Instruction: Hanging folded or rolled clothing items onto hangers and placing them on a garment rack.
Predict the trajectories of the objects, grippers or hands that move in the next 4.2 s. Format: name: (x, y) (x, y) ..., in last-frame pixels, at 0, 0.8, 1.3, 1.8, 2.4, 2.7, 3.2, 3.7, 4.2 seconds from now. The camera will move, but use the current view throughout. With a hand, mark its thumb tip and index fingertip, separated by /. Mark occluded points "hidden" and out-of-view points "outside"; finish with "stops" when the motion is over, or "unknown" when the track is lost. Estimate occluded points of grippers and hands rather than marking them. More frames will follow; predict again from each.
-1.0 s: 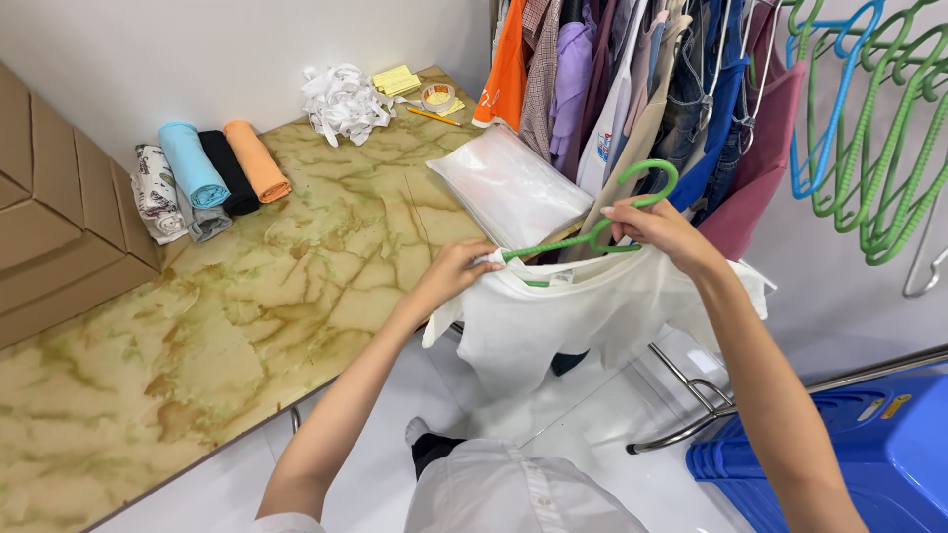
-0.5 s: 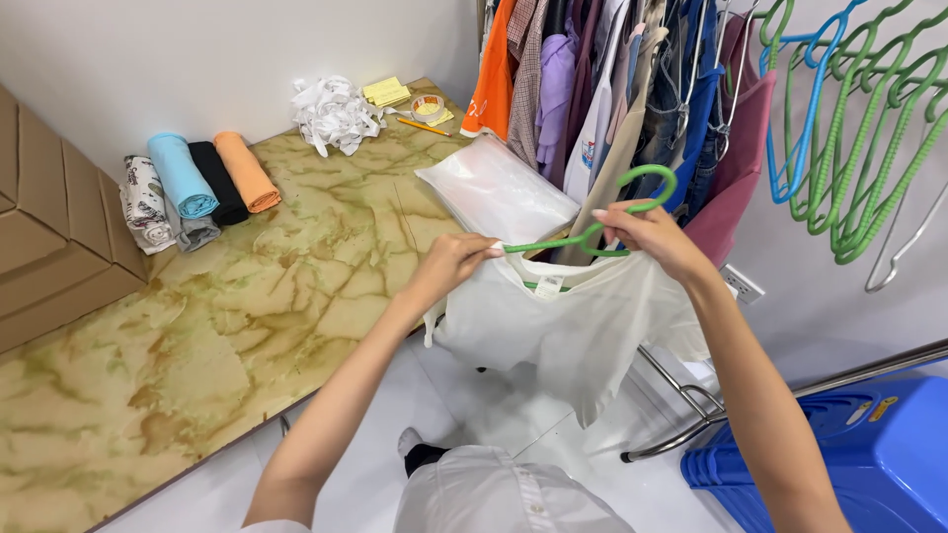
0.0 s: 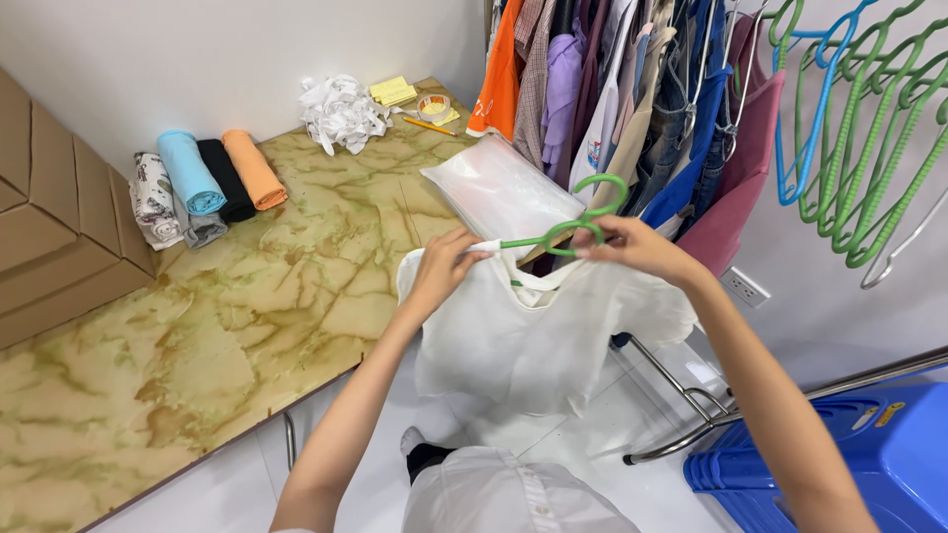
white T-shirt: (526, 338) (526, 308) (670, 354) (775, 416) (631, 338) (631, 238) (659, 245) (688, 253) (688, 244)
green plastic hanger: (572, 234) (568, 222) (653, 227) (726, 236) (731, 123) (751, 51) (762, 54) (782, 56) (769, 62)
dusty pink garment: (741, 178) (741, 178) (741, 178) (741, 178) (679, 168) (692, 107) (702, 96) (716, 131) (725, 121)
left hand: (490, 256)/(486, 250) (485, 236)/(477, 228) (585, 249)/(563, 237) (664, 224)/(698, 211) (644, 200)/(650, 190) (636, 199)/(640, 192) (636, 182)/(635, 170) (687, 195)/(662, 193) (706, 194)/(696, 201)
right hand: (581, 259)/(575, 241) (642, 287)/(640, 273) (790, 324)/(767, 289) (788, 323)/(778, 320) (703, 191)/(709, 191) (702, 130)/(710, 128) (708, 126)/(717, 123) (726, 150)/(745, 133) (736, 193)/(751, 168)

